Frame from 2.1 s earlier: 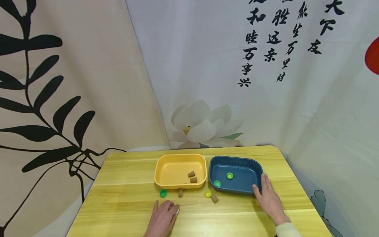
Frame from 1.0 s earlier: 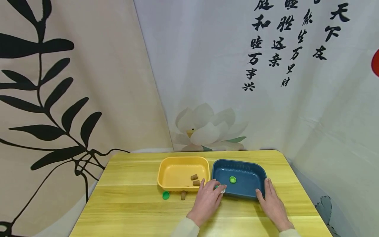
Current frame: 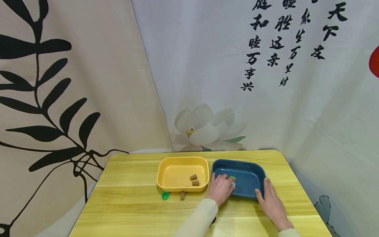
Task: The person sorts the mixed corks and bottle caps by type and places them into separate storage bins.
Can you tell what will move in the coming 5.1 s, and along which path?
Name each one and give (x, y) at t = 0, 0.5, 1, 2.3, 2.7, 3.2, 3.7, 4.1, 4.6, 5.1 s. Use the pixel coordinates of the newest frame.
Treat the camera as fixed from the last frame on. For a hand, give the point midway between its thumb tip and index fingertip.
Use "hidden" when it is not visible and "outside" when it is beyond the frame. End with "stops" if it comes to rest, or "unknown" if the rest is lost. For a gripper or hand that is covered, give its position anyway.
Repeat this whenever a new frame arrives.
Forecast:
green bottle cap: (165, 196) (165, 196) (165, 196) (165, 196) (165, 196) (165, 196) (165, 196) (166, 196) (175, 206) (176, 206)
left hand: (231, 184) (229, 184) (217, 189) (174, 191) (165, 195) (161, 198) (164, 199) (167, 200) (173, 207) (176, 206)

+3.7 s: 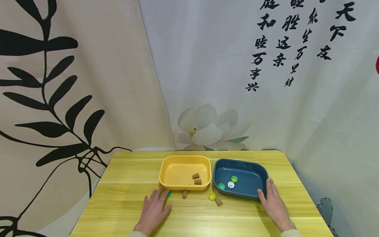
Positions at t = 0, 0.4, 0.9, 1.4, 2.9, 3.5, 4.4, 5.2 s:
green bottle cap: (169, 194) (168, 193) (177, 204) (179, 204) (186, 202) (206, 192) (227, 177) (227, 176)
left hand: (166, 197) (169, 198) (175, 205) (178, 204) (183, 202) (203, 192) (225, 176) (225, 177)

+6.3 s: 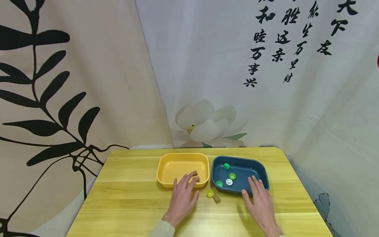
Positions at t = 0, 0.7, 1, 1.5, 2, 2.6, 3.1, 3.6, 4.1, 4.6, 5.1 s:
brown cork: (216, 198) (216, 198) hidden hidden hidden hidden (202, 192) (187, 179) (184, 175) (185, 178) (185, 178)
left hand: (194, 185) (178, 190) (171, 189) (161, 174) (162, 170) unknown
right hand: (241, 184) (212, 195) (209, 200) (208, 201) (211, 203) (208, 202) (197, 190) (183, 178) (180, 173) (182, 178) (179, 193)

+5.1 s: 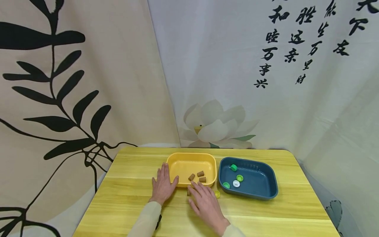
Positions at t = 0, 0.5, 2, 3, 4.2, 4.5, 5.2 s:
brown cork: (189, 192) (189, 192) hidden hidden (198, 195) (200, 186) (206, 171)
right hand: (186, 193) (183, 201) (185, 209) (190, 207) (192, 193) (195, 184) (200, 170)

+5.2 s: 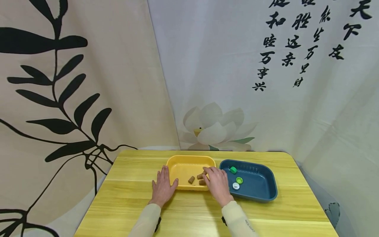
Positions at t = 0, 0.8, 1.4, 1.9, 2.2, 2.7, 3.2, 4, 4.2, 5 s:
yellow bottle cap: (216, 197) (216, 197) (216, 197) (216, 197) (216, 197) (216, 197) (214, 205) hidden hidden (221, 210)
right hand: (200, 172) (203, 171) (204, 183) (205, 197) (206, 201) (207, 200) (208, 205) (207, 214) (209, 215) (216, 210)

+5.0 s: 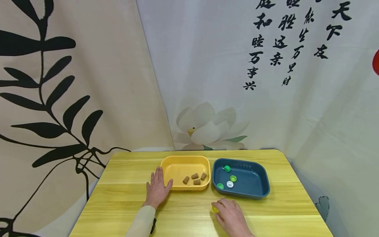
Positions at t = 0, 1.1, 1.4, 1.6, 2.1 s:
yellow bottle cap: (215, 209) (231, 183) (231, 177) (231, 175) (227, 174)
right hand: (210, 209) (226, 183) (225, 177) (225, 175) (221, 172)

